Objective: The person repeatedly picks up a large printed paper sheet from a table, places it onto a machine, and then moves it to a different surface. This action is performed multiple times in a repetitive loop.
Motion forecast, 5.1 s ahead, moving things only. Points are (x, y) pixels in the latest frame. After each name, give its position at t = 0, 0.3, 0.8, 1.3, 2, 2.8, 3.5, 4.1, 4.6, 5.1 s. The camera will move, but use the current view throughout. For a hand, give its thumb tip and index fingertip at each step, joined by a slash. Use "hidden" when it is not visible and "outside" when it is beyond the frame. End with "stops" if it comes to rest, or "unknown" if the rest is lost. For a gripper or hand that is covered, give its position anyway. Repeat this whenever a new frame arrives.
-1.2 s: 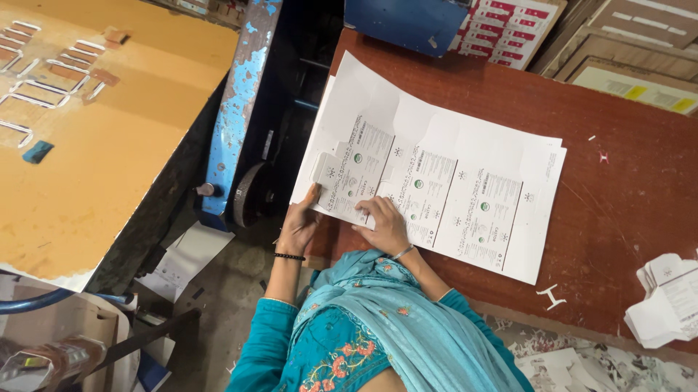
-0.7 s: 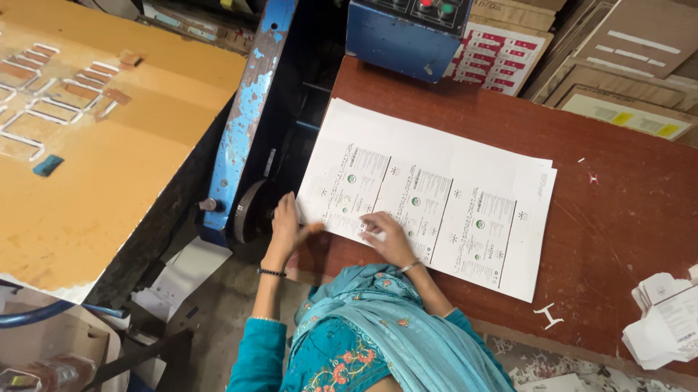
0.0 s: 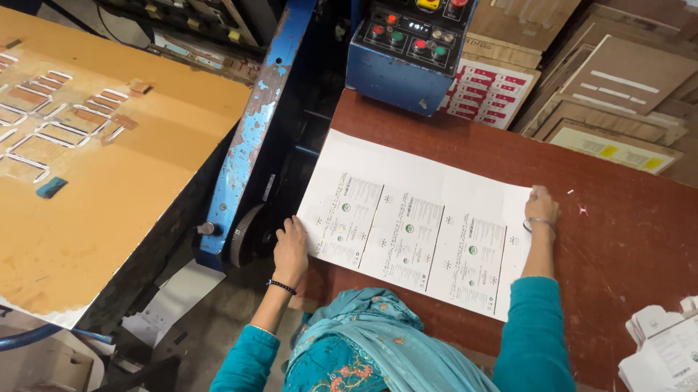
large white printed paper sheet: (420, 225) (420, 221) (439, 207) stops
left hand: (295, 246)/(291, 215) (298, 245)/(291, 217) (303, 244)/(296, 216) (280, 290)/(277, 245) (313, 339)/(319, 314) (321, 247)/(324, 223) (331, 277)/(325, 224) (332, 278)/(325, 224) (325, 281)/(322, 230) (300, 271)/(303, 256)
right hand: (528, 186)/(532, 179) (514, 191)/(530, 181) (492, 186)/(519, 176) (349, 206)/(365, 190) (346, 203)/(358, 188) (344, 210)/(357, 194) (342, 211)/(353, 195) (341, 211)/(353, 195) (347, 208)/(357, 192) (350, 209)/(361, 193)

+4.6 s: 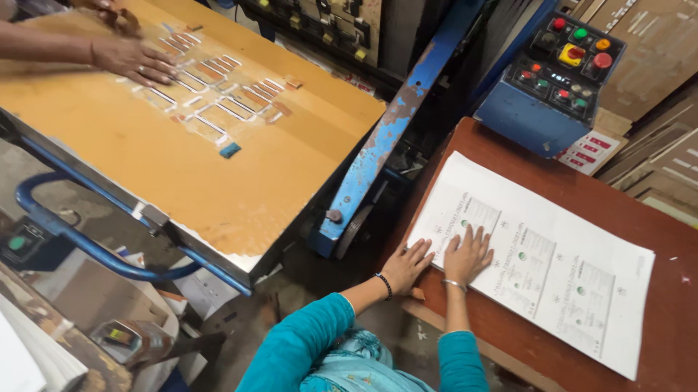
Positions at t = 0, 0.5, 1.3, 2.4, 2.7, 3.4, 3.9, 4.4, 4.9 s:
left hand: (422, 300)/(431, 251) (398, 284)/(402, 270) (402, 293)/(401, 273) (392, 311)/(399, 276) (384, 317)/(395, 289) (333, 271)/(338, 247) (199, 220)/(227, 196) (167, 169)/(197, 160) (167, 157)/(198, 145)
right hand: (458, 237)/(470, 225) (462, 239)/(475, 227) (461, 240)/(472, 229) (462, 239)/(474, 228) (461, 238)/(474, 225) (382, 213)/(396, 200) (178, 171)/(174, 147) (123, 152)/(120, 119) (154, 155)/(140, 134)

